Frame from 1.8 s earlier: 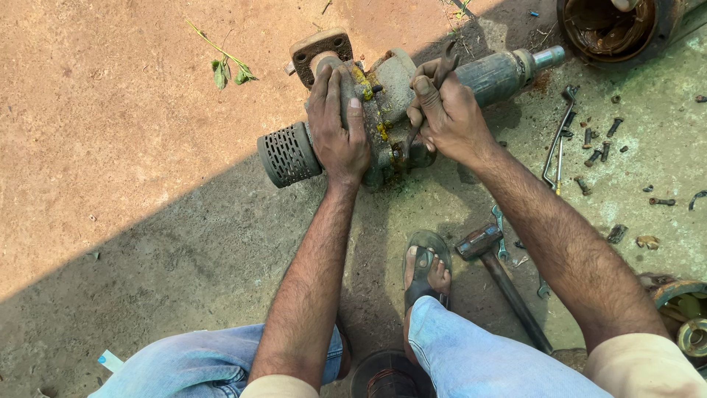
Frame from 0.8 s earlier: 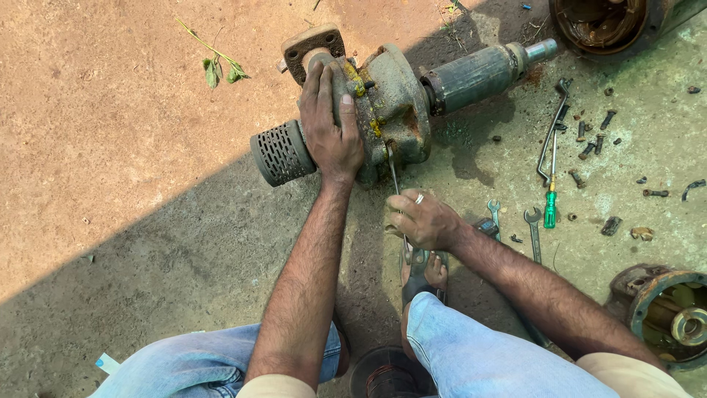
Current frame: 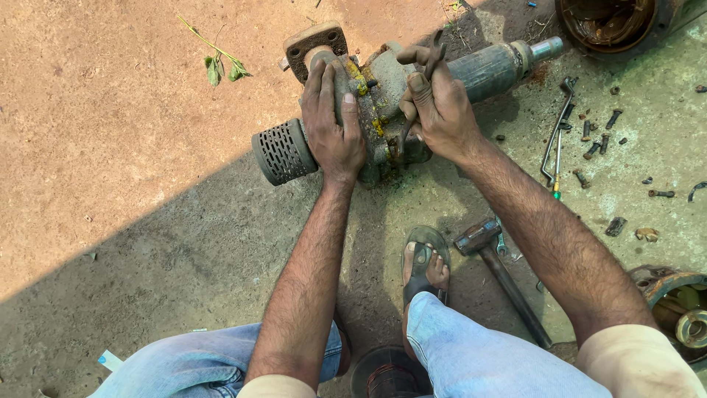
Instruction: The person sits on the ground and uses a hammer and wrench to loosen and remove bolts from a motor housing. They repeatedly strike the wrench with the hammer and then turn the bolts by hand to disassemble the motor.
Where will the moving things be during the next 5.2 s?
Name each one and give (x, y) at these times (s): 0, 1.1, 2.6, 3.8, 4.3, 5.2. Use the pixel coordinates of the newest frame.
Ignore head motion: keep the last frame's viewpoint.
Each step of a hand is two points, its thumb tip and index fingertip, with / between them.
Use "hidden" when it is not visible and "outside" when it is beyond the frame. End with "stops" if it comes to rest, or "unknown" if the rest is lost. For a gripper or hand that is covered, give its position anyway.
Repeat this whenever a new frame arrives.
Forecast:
dark open-ended wrench: (421, 91) (398, 203) (402, 101) (428, 204) (426, 77) (397, 183)
right hand: (412, 76)/(400, 60) (396, 217)/(396, 211) (393, 111)/(394, 113) (427, 202)/(431, 203) (417, 66)/(416, 51) (414, 203)/(409, 195)

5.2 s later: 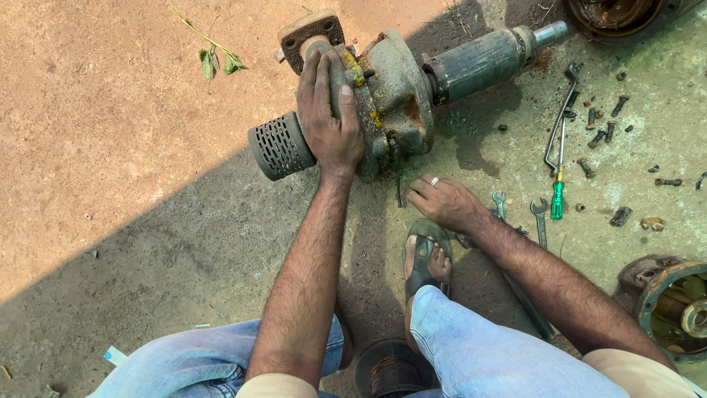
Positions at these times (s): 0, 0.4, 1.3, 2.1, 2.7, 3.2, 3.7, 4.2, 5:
dark open-ended wrench: (397, 177) (400, 173) (431, 193) (431, 193) (431, 193) (432, 192) (435, 199) (425, 180) (409, 195)
small rusty nut: hidden hidden (388, 128) (449, 173) (455, 172) (509, 137) stops
right hand: (415, 196)/(409, 189) (396, 188)/(409, 192) (399, 148)/(389, 127) (457, 176)/(455, 169) (454, 183)/(458, 166) (454, 200)/(455, 184) (452, 208)/(453, 195) (432, 194)/(432, 179) (415, 233)/(418, 194)

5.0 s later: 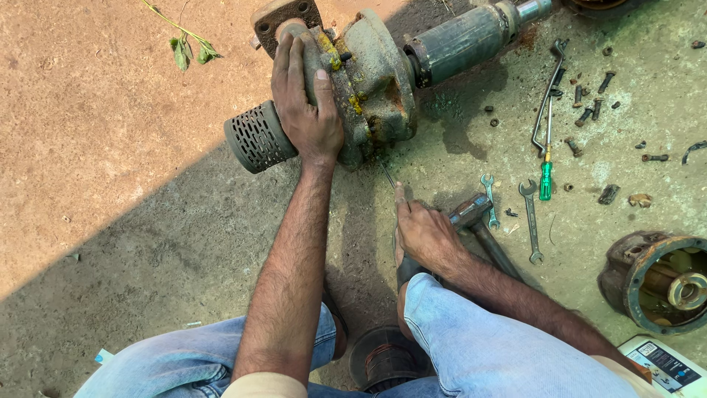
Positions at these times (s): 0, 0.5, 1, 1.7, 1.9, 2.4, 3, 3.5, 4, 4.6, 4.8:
dark open-ended wrench: (395, 188) (395, 191) (395, 185) (392, 188) (399, 191) (399, 191) (408, 199) (403, 200) (406, 210) (435, 140) (435, 140)
small sledgehammer: (490, 243) (490, 243) (490, 243) (490, 243) (486, 246) (481, 257) (522, 305) (561, 319) (485, 283) (440, 295) (466, 281)
left hand: (319, 75)/(296, 43) (317, 76)/(295, 45) (318, 75)/(294, 43) (321, 74)/(296, 42) (323, 75)/(297, 43) (325, 187)/(291, 178) (402, 168)/(392, 181) (417, 182)/(410, 190) (414, 177)/(412, 188) (413, 170)/(416, 173) (405, 172)/(408, 176)
right hand: (403, 226)/(404, 187) (401, 221)/(401, 185) (408, 213)/(401, 177) (409, 200)/(405, 185) (474, 212)/(483, 208) (481, 266)/(496, 252) (515, 294)/(540, 276) (509, 295)/(544, 287) (485, 292)/(504, 275) (455, 317)/(464, 290) (464, 305)/(479, 286)

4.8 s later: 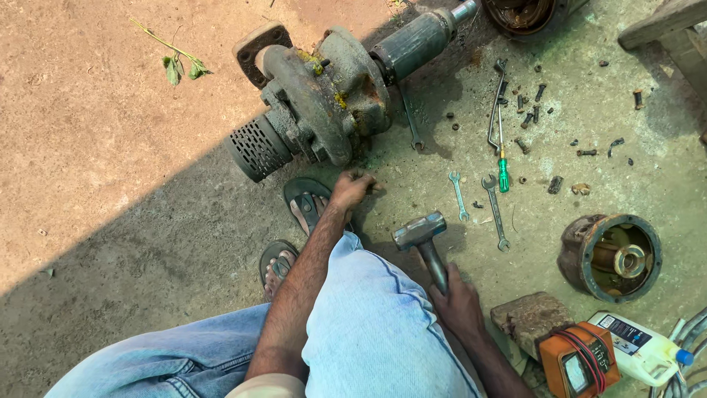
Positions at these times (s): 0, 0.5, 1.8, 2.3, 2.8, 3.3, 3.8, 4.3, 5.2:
dark open-ended wrench: (408, 115) (408, 115) (416, 135) (395, 141) (385, 140) (380, 147) (374, 147) (367, 164) (354, 175)
small sledgehammer: (432, 260) (430, 249) (429, 240) (429, 240) (429, 240) (429, 240) (429, 240) (429, 240) (422, 245)
left hand: (371, 176)/(374, 181) (347, 185)/(351, 188) (348, 188)/(353, 191) (351, 184)/(356, 187) (355, 185)/(359, 189) (358, 184)/(362, 187) (359, 184)/(363, 186) (358, 185)/(365, 185) (364, 159)/(370, 170)
right hand: (432, 290)/(443, 272) (428, 253)/(443, 244) (405, 160)/(407, 154) (402, 186)/(397, 174) (394, 182)/(385, 165) (391, 178)/(383, 159) (385, 180)/(374, 159) (380, 184)/(372, 168) (417, 257)/(435, 244)

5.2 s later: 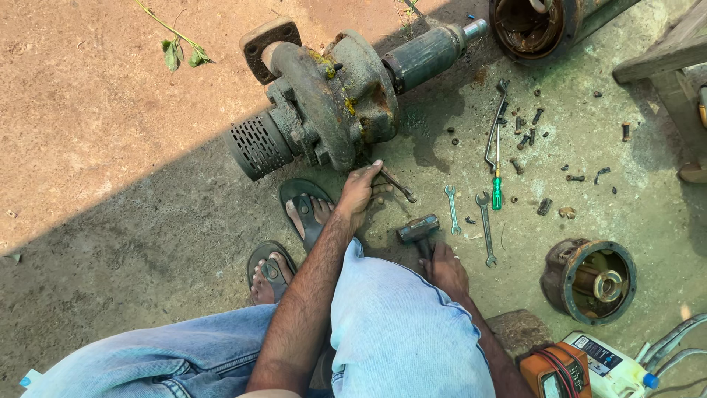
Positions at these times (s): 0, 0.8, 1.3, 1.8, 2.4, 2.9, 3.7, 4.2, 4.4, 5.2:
dark open-ended wrench: (390, 180) (389, 182) (387, 184) (383, 185) (383, 184) (374, 199) (361, 194) (361, 189) (360, 189) (372, 187)
small sledgehammer: (428, 252) (434, 239) (443, 231) (430, 233) (626, 269) (441, 277) (426, 230) stops
pump housing with rotor shaft: (351, 93) (351, 93) (351, 93) (351, 93) (351, 93) (351, 93) (329, 92) (335, 91) stops
left hand: (379, 161)/(383, 173) (385, 170)/(386, 175) (384, 170)/(385, 180) (386, 180)/(387, 182) (384, 172)/(386, 174) (384, 183)/(381, 183) (336, 110)/(300, 57) (336, 109)/(308, 52) (335, 110)/(307, 52) (338, 107)/(300, 45)
right hand: (419, 263)/(438, 251) (417, 247)/(433, 238) (431, 245)/(444, 239) (445, 262)/(456, 239) (603, 232)/(633, 229) (433, 279)/(444, 267) (376, 215)/(376, 219) (363, 201)/(368, 199) (370, 195)/(373, 191) (382, 201)/(384, 199)

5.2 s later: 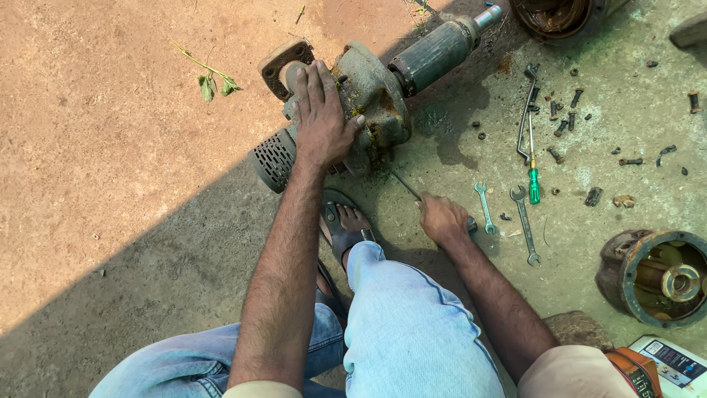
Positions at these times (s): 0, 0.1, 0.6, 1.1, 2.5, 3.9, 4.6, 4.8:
dark open-ended wrench: (412, 191) (413, 189) (430, 184) (400, 155) (413, 219) (407, 188) (394, 188) (391, 195)
pump housing with rotor shaft: (363, 98) (361, 100) (362, 102) (358, 99) (355, 114) (356, 103) stops
left hand: (364, 118)/(320, 66) (362, 117)/(320, 66) (363, 120)/(324, 73) (361, 119)/(323, 73) (313, 129)/(302, 116) (342, 152)/(310, 110) (335, 158)/(310, 116) (335, 157)/(311, 116)
right hand: (423, 205)/(426, 203) (427, 200)/(432, 198) (441, 190)/(447, 198) (406, 157)/(418, 161) (426, 237)/(436, 231) (417, 198)/(426, 208) (409, 210)/(415, 212) (402, 214)/(404, 206)

